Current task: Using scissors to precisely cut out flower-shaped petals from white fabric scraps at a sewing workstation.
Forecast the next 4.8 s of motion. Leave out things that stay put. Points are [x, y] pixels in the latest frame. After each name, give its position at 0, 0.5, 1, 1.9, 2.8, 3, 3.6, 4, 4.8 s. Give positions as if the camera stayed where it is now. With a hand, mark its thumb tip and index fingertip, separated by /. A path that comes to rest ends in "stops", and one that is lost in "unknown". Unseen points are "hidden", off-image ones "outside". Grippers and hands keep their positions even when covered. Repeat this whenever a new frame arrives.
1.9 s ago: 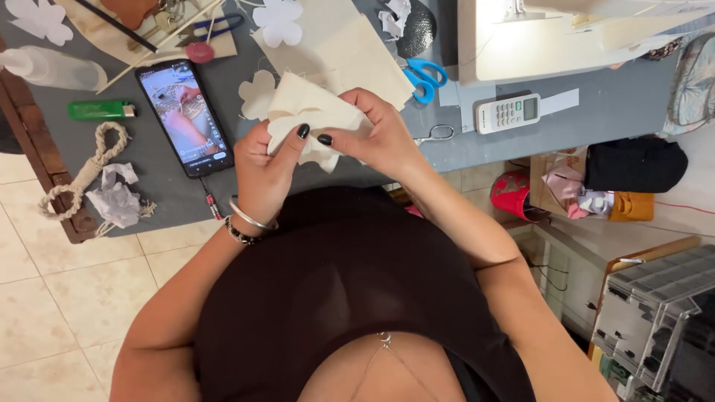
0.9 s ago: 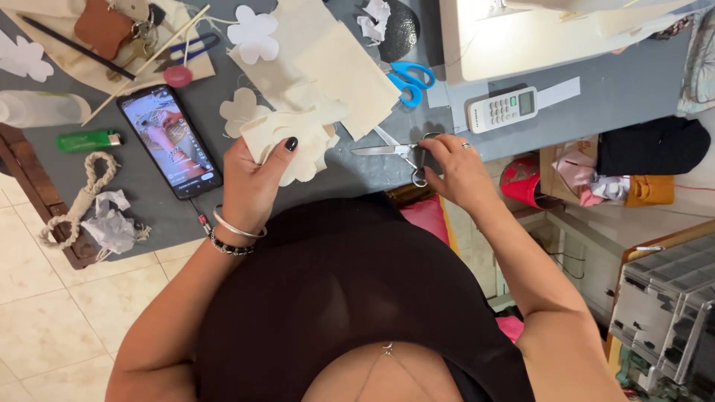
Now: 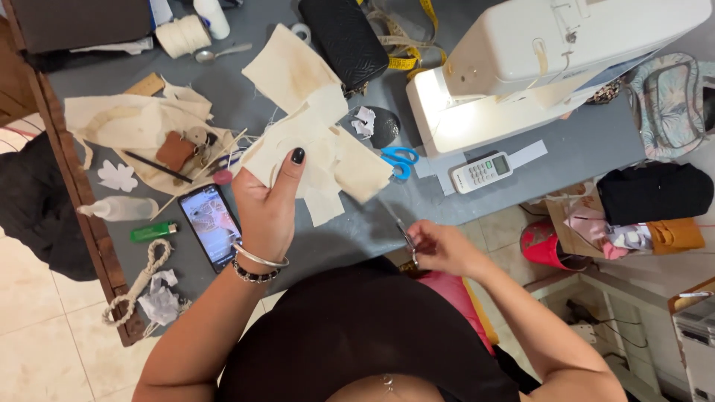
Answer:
silver metal scissors: [402, 231] [369, 210] [365, 199] [360, 192] [354, 190] [355, 192] [355, 196] [352, 208] [345, 233]
folded cream fabric piece: [295, 151] [333, 148] [328, 158] [324, 157] [312, 155] [312, 156] [309, 158] [308, 165] [293, 168]
left hand: [298, 145]/[300, 136] [333, 142]/[332, 141] [330, 163]/[335, 169] [328, 164]/[335, 179] [317, 150]/[326, 159] [315, 154]/[318, 154] [312, 161]/[311, 155] [308, 171]/[307, 169] [286, 174]/[286, 178]
right hand: [412, 258]/[409, 239] [346, 239]/[350, 230] [332, 224]/[340, 224] [330, 226]/[338, 229] [332, 223]/[344, 226] [335, 225]/[346, 226] [346, 231]/[359, 230] [352, 240]/[365, 239] [367, 284]/[372, 262]

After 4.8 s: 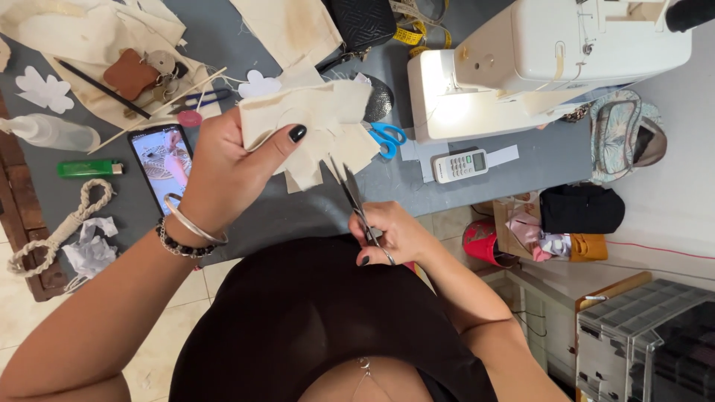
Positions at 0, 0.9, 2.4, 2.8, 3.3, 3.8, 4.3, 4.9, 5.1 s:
silver metal scissors: [356, 204] [359, 191] [354, 195] [356, 195] [353, 184] [341, 183] [344, 171] [344, 177] [348, 181]
folded cream fabric piece: [305, 123] [324, 148] [314, 147] [315, 146] [318, 141] [307, 148] [309, 149] [307, 153] [306, 155]
left hand: [296, 129]/[293, 133] [311, 155]/[302, 164] [308, 154]/[326, 95] [305, 152]/[331, 102] [312, 149]/[306, 120] [328, 146]/[320, 149] [338, 147]/[333, 149] [333, 148]/[332, 147] [327, 152]/[324, 149]
right hand: [355, 262]/[359, 240] [344, 241]/[348, 212] [358, 246]/[371, 222] [363, 246]/[373, 222] [342, 218]/[355, 219] [326, 229]/[338, 214] [331, 235]/[337, 216] [332, 228]/[345, 210] [336, 230]/[349, 210]

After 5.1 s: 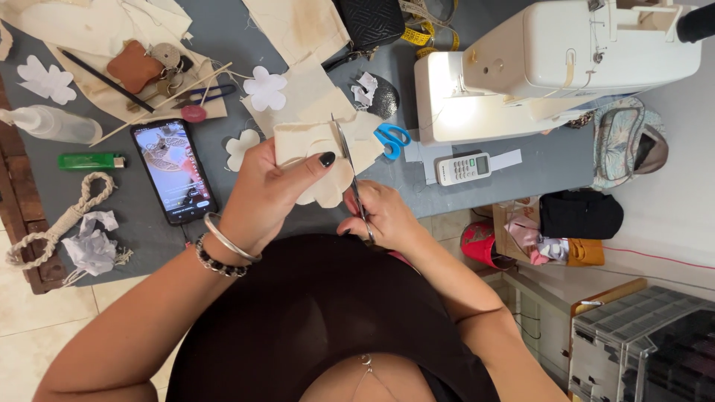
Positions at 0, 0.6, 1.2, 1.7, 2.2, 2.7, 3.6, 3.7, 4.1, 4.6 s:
folded cream fabric piece: [314, 156] [312, 157] [309, 158] [289, 137] [299, 136] [301, 139] [309, 147] [310, 148] [303, 148] [299, 155]
left hand: [336, 154]/[332, 151] [315, 167]/[304, 168] [308, 166]/[303, 153] [309, 147]/[300, 129] [320, 151]/[307, 130] [324, 151]/[311, 130] [329, 164]/[321, 147] [328, 164]/[321, 149] [322, 163]/[316, 145] [321, 176]/[312, 169]
right hand: [340, 231]/[353, 211] [347, 236]/[361, 216] [348, 242]/[362, 223] [332, 231]/[345, 214] [334, 234]/[340, 204] [338, 232]/[344, 203] [348, 246]/[353, 206] [350, 244]/[351, 206] [350, 239]/[358, 211] [359, 243]/[368, 215]

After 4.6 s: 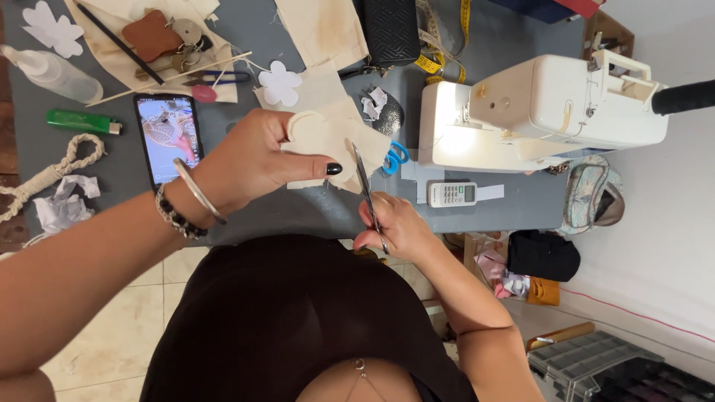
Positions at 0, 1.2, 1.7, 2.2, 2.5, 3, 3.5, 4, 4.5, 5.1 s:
silver metal scissors: [368, 193] [370, 189] [366, 185] [366, 184] [366, 185] [358, 184] [356, 177] [356, 166] [355, 176] [360, 176]
folded cream fabric piece: [326, 147] [337, 149] [334, 149] [335, 148] [335, 149] [331, 152] [346, 167] [346, 172] [343, 172] [336, 180]
left hand: [344, 171]/[335, 163] [334, 172]/[338, 158] [324, 167]/[329, 150] [326, 168]/[329, 154] [330, 166]/[331, 155] [336, 142]/[333, 142] [361, 164]/[355, 160] [348, 164]/[346, 163] [347, 161]/[345, 158] [346, 168]/[340, 165]
right hand: [355, 247]/[366, 221] [360, 252]/[363, 212] [359, 241]/[366, 214] [361, 244]/[364, 211] [359, 242]/[364, 213] [359, 248]/[365, 215] [347, 246]/[339, 223] [337, 242]/[338, 224] [334, 239]/[348, 221] [341, 248]/[350, 216]

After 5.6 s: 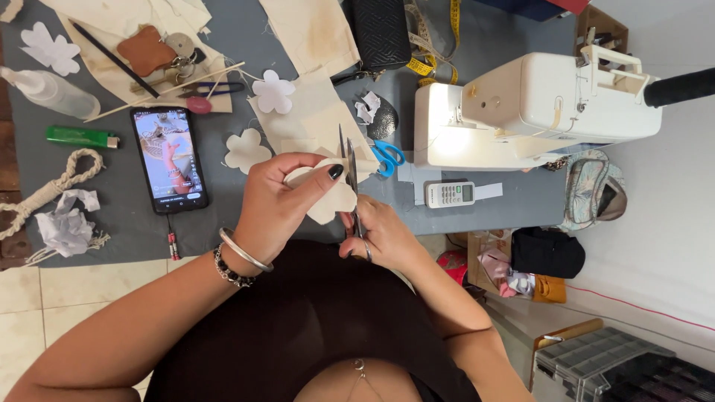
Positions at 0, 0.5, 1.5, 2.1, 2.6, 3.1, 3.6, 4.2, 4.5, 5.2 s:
silver metal scissors: [353, 185] [353, 192] [356, 196] [355, 196] [353, 197] [337, 174] [344, 186] stops
folded cream fabric piece: [325, 192] [323, 191] [321, 189] [318, 191] [313, 191] [286, 177] [275, 189] [243, 215] [223, 229] [217, 239]
left hand: [341, 172]/[336, 167] [338, 173]/[338, 166] [335, 177]/[341, 164] [337, 182]/[339, 173] [331, 182]/[336, 177] [275, 156]/[284, 154] [260, 208]/[266, 160] [236, 229]/[234, 197] [211, 242]/[212, 219] [208, 249]/[220, 222]
right hand: [339, 256]/[348, 226] [344, 255]/[353, 230] [352, 262]/[356, 228] [356, 265]/[358, 231] [355, 262]/[357, 230] [350, 208]/[357, 189] [368, 325]/[343, 310] [255, 215]/[266, 206] [243, 213]/[233, 210] [214, 222]/[218, 230]

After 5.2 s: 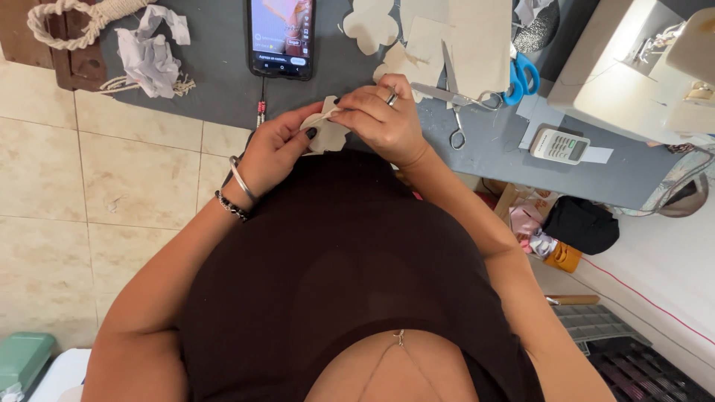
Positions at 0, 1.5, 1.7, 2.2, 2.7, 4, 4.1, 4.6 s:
folded cream fabric piece: [325, 126] [296, 119] [269, 109] [303, 109] [322, 113] [342, 98] stops
cream fabric flower cutout: [370, 22] [370, 22] [370, 22] [370, 22] [370, 22] [370, 22] [369, 19] [344, 90]
small cream flower cutout: hidden [327, 107] [333, 100] [346, 80] [346, 80] hidden hidden hidden
left hand: [309, 133]/[326, 104] [273, 122]/[280, 95] [244, 116]/[245, 87] [277, 116]/[279, 87] [305, 125]/[306, 96] [318, 103]/[307, 99] [318, 102]/[304, 95] [307, 106]/[288, 92]
right hand: [333, 105]/[335, 117] [345, 96]/[343, 93] [346, 92]/[346, 84] [371, 114]/[385, 127] [337, 108]/[340, 104] [395, 33]/[388, 18] [388, 16]/outside [364, 92]/[360, 80]

